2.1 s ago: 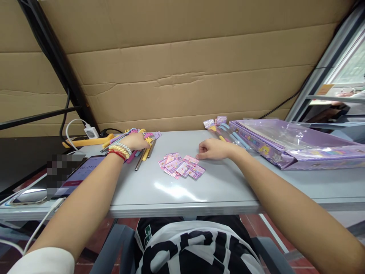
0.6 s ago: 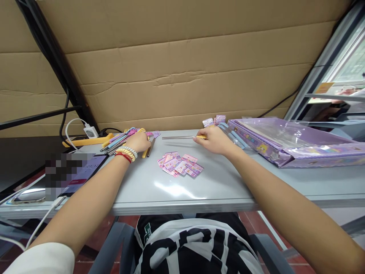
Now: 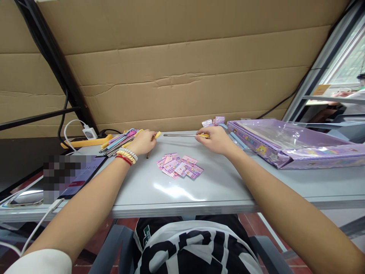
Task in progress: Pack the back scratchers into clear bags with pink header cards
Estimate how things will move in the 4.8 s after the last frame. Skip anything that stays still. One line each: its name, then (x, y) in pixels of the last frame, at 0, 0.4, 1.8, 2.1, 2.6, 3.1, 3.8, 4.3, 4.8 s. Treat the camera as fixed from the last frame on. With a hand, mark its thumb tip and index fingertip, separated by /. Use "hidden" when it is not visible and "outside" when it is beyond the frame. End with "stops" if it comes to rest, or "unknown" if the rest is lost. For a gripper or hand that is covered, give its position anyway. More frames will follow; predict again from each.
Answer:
yellow telescopic back scratcher: (188, 135) (189, 136) (196, 145) (193, 145) (192, 142) (187, 144) (185, 140) (203, 114) (201, 121)
yellow handle sleeve: (155, 136) (158, 137) (178, 148) (176, 147) (180, 145) (176, 145) hidden hidden hidden
left hand: (154, 140)/(154, 143) (154, 138)/(160, 135) (176, 152)/(181, 149) (180, 150)/(181, 148) (179, 146)/(177, 150) (174, 148)/(175, 148) (183, 144)/(183, 142) (137, 123)/(139, 125) (136, 129)/(137, 129)
right hand: (197, 137)/(195, 139) (197, 137)/(197, 140) (199, 135)/(213, 144) (195, 136)/(209, 147) (195, 133)/(201, 147) (194, 143)/(196, 147) (191, 136)/(196, 136) unknown

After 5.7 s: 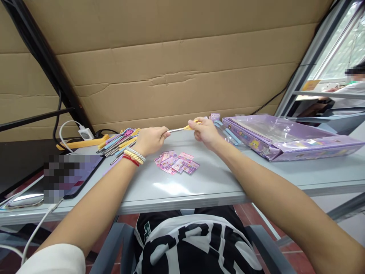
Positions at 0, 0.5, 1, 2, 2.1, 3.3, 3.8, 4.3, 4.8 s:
yellow telescopic back scratcher: (176, 130) (192, 118) (178, 123) (182, 129) (185, 119) (178, 133) (196, 128) (194, 134) (186, 144)
yellow handle sleeve: hidden hidden hidden hidden hidden hidden (183, 136) (219, 148) hidden
left hand: (168, 132)/(164, 135) (123, 122)/(125, 124) (149, 129)/(151, 131) (175, 134)/(172, 138) (159, 128)/(158, 131) (177, 138)/(174, 139) (179, 141)/(174, 148) (172, 140)/(170, 139) (173, 140)/(168, 144)

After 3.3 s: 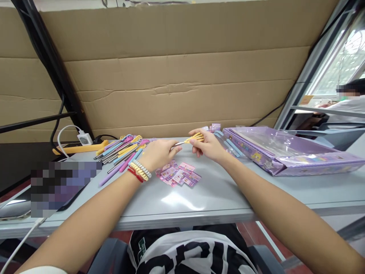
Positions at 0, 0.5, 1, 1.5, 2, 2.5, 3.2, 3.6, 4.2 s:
yellow telescopic back scratcher: (180, 143) (198, 138) (196, 144) (188, 154) (186, 152) (191, 150) (193, 155) stops
yellow handle sleeve: hidden (185, 146) (222, 160) hidden hidden hidden hidden (224, 167) hidden
left hand: (179, 148)/(175, 149) (180, 151)/(175, 158) (173, 149)/(171, 148) (174, 149)/(169, 154) (175, 146)/(168, 156) (136, 144)/(136, 145) (133, 152)/(133, 152) (136, 151)/(135, 151) (141, 151)/(141, 153)
right hand: (188, 140)/(191, 136) (191, 143)/(188, 144) (192, 150)/(198, 153) (189, 160)/(198, 162) (188, 156)/(197, 161) (192, 154)/(195, 158) (194, 159)/(201, 162) (198, 162)/(199, 162) (190, 157)/(206, 162)

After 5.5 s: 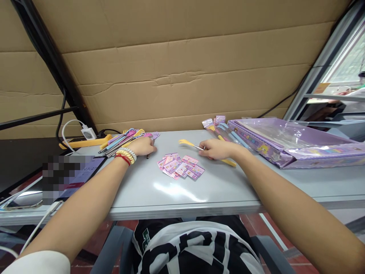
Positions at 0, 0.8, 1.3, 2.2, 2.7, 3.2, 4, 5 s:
yellow telescopic back scratcher: (200, 148) (206, 130) (213, 134) (201, 141) (185, 133) (177, 139) (179, 141) (177, 137)
yellow handle sleeve: (226, 161) (211, 151) (214, 157) (205, 161) (174, 138) (168, 141) (168, 143) (166, 140)
clear plastic bag: hidden hidden hidden hidden hidden hidden (275, 118) (239, 104)
left hand: (156, 150)/(150, 155) (154, 152)/(149, 155) (154, 152)/(150, 156) (176, 143)/(169, 148) (172, 140)/(171, 143) (165, 142)/(165, 144) (167, 144)/(165, 145) (170, 141)/(166, 145)
right hand: (200, 154)/(203, 155) (202, 128)/(203, 139) (210, 132)/(209, 137) (192, 135)/(199, 144) (203, 133)/(204, 130) (266, 138)/(274, 135) (276, 135)/(283, 131) (211, 122)/(218, 119)

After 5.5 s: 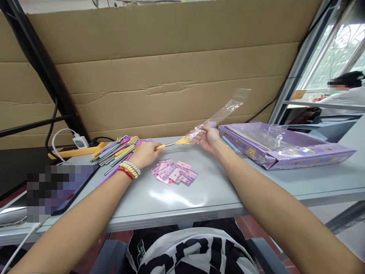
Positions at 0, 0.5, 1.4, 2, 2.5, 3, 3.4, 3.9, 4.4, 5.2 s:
yellow telescopic back scratcher: (170, 145) (170, 142) (174, 140) (181, 134) (187, 134) (189, 133) (192, 133) (192, 127) (183, 131) (158, 135)
yellow handle sleeve: (160, 148) (161, 145) (163, 145) (167, 142) (172, 142) (176, 142) (178, 144) (185, 137) (180, 147) (166, 148)
clear plastic bag: (220, 116) (226, 114) (217, 119) (224, 118) (209, 123) (207, 122) (206, 121) (196, 122) (184, 133) (157, 133)
left hand: (161, 149)/(163, 150) (161, 146)/(164, 145) (166, 146)/(164, 147) (164, 146)/(163, 148) (169, 146)/(170, 146) (171, 148)/(169, 141) (169, 152)/(171, 152) (171, 153)/(166, 152) (177, 163)/(176, 144) (165, 135)/(162, 140)
right hand: (201, 128)/(198, 128) (203, 125)/(197, 124) (186, 130)/(188, 129) (191, 126)/(194, 124) (179, 137)/(177, 136) (181, 133)/(176, 140) (183, 137)/(180, 140) (173, 147)/(172, 150) (174, 158)/(174, 161) (170, 166)/(171, 160)

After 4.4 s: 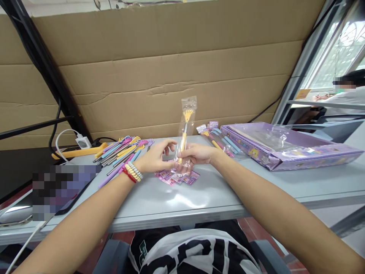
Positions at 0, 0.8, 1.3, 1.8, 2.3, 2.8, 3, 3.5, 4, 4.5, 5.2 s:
yellow telescopic back scratcher: (185, 132) (160, 136) (159, 135) (153, 134) (162, 133) (168, 133) (174, 133) (185, 126) (188, 126) (186, 129) (183, 128)
yellow handle sleeve: (182, 148) (168, 149) (167, 147) (161, 144) (170, 148) (171, 148) (175, 151) (182, 144) (188, 141) (187, 144) (183, 143)
clear plastic bag: (186, 133) (159, 134) (158, 133) (150, 130) (158, 127) (166, 128) (174, 127) (187, 121) (189, 119) (185, 122) (183, 120)
left hand: (179, 164)/(178, 145) (167, 136)/(164, 141) (170, 140)/(166, 141) (164, 138)/(160, 139) (175, 144)/(169, 140) (177, 155)/(175, 138) (177, 161)/(179, 141) (154, 135)/(154, 133) (130, 153)/(131, 153) (130, 152)/(125, 151) (168, 152)/(166, 152)
right hand: (176, 158)/(176, 161) (172, 167)/(173, 161) (171, 162)/(170, 155) (173, 159)/(174, 159) (171, 149)/(176, 151) (173, 160)/(172, 137) (174, 167)/(167, 146) (178, 155)/(179, 149) (187, 153)/(186, 150) (189, 155)/(186, 152) (182, 157)/(181, 148)

